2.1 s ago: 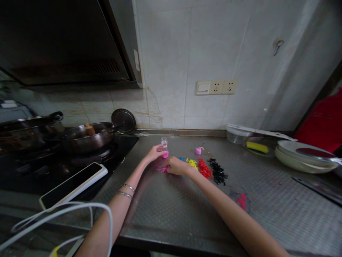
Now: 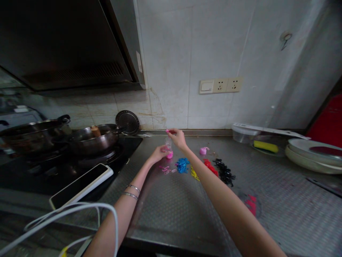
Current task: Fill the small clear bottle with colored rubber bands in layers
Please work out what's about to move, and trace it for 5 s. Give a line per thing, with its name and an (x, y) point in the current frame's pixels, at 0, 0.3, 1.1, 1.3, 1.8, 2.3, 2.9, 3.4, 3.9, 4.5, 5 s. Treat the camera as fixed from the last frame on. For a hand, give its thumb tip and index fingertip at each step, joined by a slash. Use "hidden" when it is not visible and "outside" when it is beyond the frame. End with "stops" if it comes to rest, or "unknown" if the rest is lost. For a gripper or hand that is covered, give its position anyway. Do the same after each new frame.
right hand: (167, 132)/(167, 132) (168, 136)/(167, 136) (170, 137)/(168, 136) (170, 136)/(168, 136) (176, 145)/(173, 145) (179, 165)/(176, 164) (178, 165)/(176, 164) (178, 163)/(176, 165) (170, 164)/(167, 166) (173, 163)/(169, 164) (175, 171)/(173, 170)

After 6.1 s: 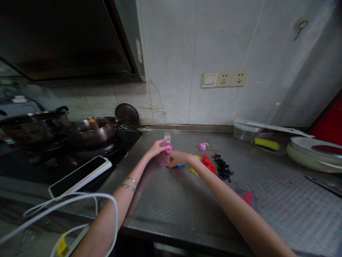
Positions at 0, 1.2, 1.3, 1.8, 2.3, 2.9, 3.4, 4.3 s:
right hand: (172, 165)/(170, 167) (170, 165)/(166, 166) (171, 165)/(166, 166) (171, 161)/(165, 162) (181, 152)/(177, 150) (172, 162)/(169, 163) (166, 167)/(164, 164) (165, 165)/(161, 165)

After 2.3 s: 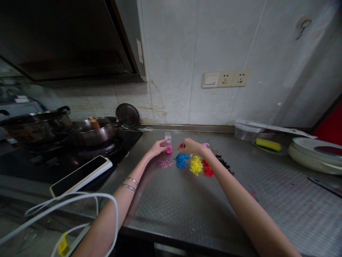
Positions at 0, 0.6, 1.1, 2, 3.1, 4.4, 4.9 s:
bunch of pink rubber bands: (165, 163) (165, 163) (164, 163) (162, 164) (167, 128) hidden hidden
left hand: (171, 147)/(170, 142) (171, 148)/(170, 143) (170, 148)/(170, 142) (170, 148)/(170, 142) (171, 147)/(170, 143) (164, 151)/(163, 144) (164, 163)/(163, 165)
right hand: (182, 152)/(178, 150) (172, 162)/(169, 163) (166, 167)/(165, 164) (165, 165)/(162, 165) (168, 130)/(167, 129) (167, 141)/(166, 136) (168, 144)/(168, 140)

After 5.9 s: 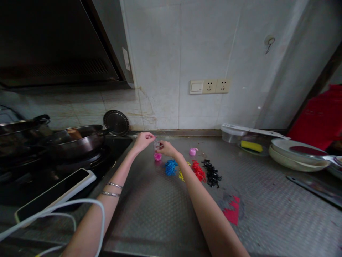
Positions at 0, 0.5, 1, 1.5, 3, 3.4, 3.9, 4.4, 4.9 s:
small clear bottle: (158, 151) (158, 150) (181, 149) (175, 148) stops
bunch of blue rubber bands: hidden hidden hidden (168, 164) (173, 136) (176, 139) hidden hidden hidden
left hand: (156, 139)/(155, 140) (152, 142)/(154, 139) (165, 158)/(166, 158) (169, 165)/(169, 165) (173, 135)/(173, 136) (176, 138)/(176, 139) (175, 137)/(175, 137) (165, 144)/(164, 140) (165, 162)/(164, 161)
right hand: (156, 152)/(157, 148) (157, 150)/(158, 147) (179, 148)/(180, 145) (174, 148)/(175, 146) stops

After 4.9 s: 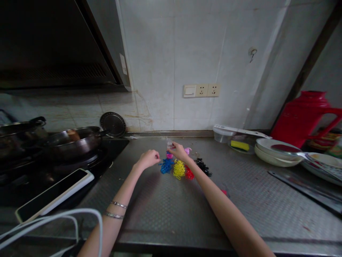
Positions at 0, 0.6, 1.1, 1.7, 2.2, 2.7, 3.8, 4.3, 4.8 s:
bunch of blue rubber bands: hidden hidden (167, 167) (165, 161) (166, 137) (170, 140) hidden hidden hidden
left hand: (161, 161)/(160, 161) (168, 160)/(168, 156) (169, 171)/(168, 166) (165, 161)/(166, 161) (166, 137)/(166, 137) (169, 138)/(169, 138) (165, 139)/(163, 139) (164, 165)/(162, 163) (162, 166)/(162, 166)

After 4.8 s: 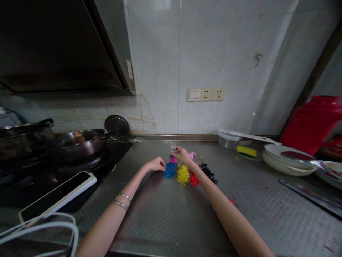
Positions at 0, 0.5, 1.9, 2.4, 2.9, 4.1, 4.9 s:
bunch of blue rubber bands: (166, 170) (163, 159) hidden hidden hidden hidden hidden
bunch of blue rubber bands: hidden hidden hidden (170, 169) (169, 169) (166, 162) (165, 162)
left hand: (166, 170)/(166, 171) (165, 158)/(164, 158) (167, 148)/(166, 148) (171, 172)/(169, 168) (170, 171)/(171, 171) (166, 162)/(167, 163) (165, 162)/(165, 162)

